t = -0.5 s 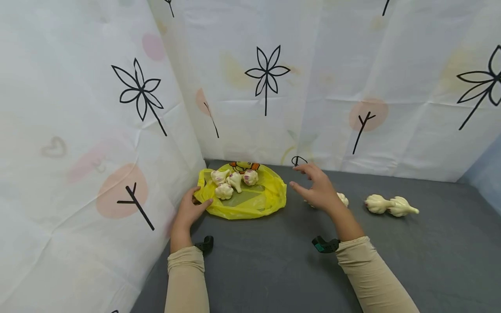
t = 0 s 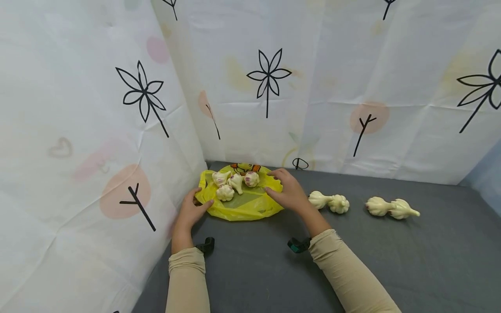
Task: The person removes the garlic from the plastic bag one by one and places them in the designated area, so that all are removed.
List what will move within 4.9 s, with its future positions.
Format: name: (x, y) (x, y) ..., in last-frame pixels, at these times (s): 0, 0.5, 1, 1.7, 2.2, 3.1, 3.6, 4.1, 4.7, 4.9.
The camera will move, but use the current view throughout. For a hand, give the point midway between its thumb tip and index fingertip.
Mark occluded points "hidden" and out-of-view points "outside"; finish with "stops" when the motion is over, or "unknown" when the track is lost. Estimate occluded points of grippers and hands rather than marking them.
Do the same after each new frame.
purple-streaked garlic bulb: (252, 179) (252, 179) (251, 177) (252, 177) (251, 172) (288, 201) (308, 213) (313, 216) (309, 217) (297, 228)
right hand: (264, 182) (249, 180) (245, 175) (247, 177) (250, 172) (289, 202) (308, 214) (312, 216) (313, 212) (308, 209)

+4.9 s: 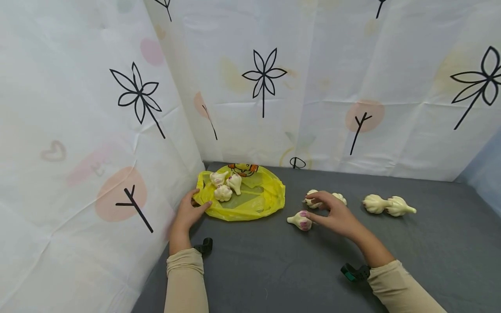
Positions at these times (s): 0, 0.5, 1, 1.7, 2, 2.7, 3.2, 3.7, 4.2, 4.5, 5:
white garlic bulb: (223, 193) (223, 193) (223, 193) (223, 193) (223, 193) (223, 193) (224, 187) (232, 179) (265, 188) (290, 197) (319, 214)
right hand: (305, 207) (277, 199) (242, 199) (223, 195) (222, 192) (220, 192) (222, 187) (231, 179) (266, 189) (292, 199) (322, 215)

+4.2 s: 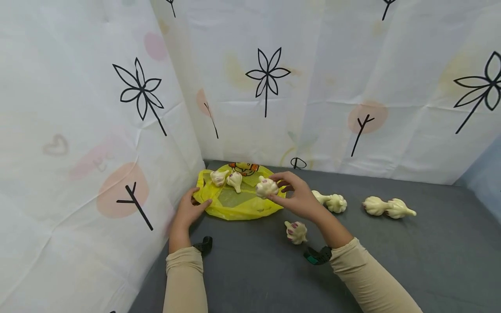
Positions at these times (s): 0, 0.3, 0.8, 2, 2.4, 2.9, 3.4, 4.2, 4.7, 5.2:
white garlic bulb: (267, 188) (291, 197) (320, 215) (325, 227) stops
right hand: (268, 189) (293, 199) (322, 216) (329, 228) (330, 221) (311, 203) (281, 186) (239, 169) (235, 170) (231, 177)

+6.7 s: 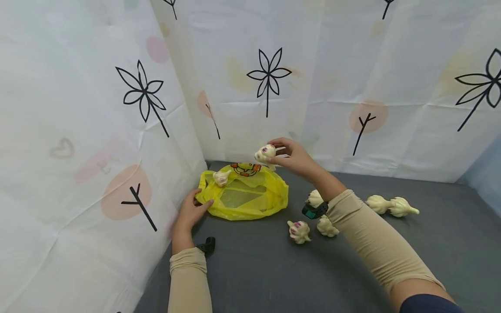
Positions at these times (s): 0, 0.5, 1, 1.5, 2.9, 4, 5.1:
long-stemmed garlic bulb with purple spot: (266, 154) (302, 174) (331, 202) (351, 214) (358, 224) stops
right hand: (266, 153) (303, 174) (333, 202) (353, 212) (362, 221) (317, 182) (247, 165)

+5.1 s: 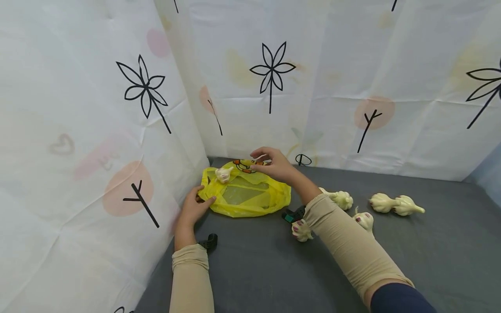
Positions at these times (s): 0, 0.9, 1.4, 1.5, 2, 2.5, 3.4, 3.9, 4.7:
pink-tinged garlic bulb: (223, 175) (223, 174) (223, 174) (222, 174) (225, 176) (225, 169) (271, 152) (301, 163) (360, 201)
right hand: (249, 162) (223, 172) (217, 171) (218, 172) (220, 177) (221, 170) (270, 152) (303, 164) (362, 202)

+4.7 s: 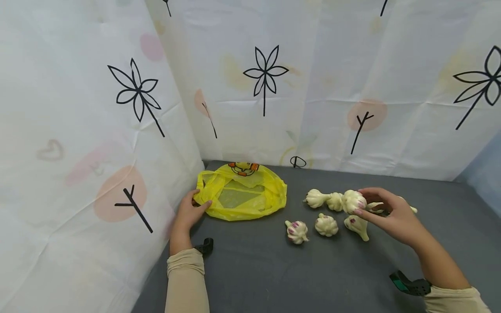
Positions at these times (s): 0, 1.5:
pink-tinged garlic bulb: (354, 202) (386, 226)
right hand: (356, 203) (389, 226)

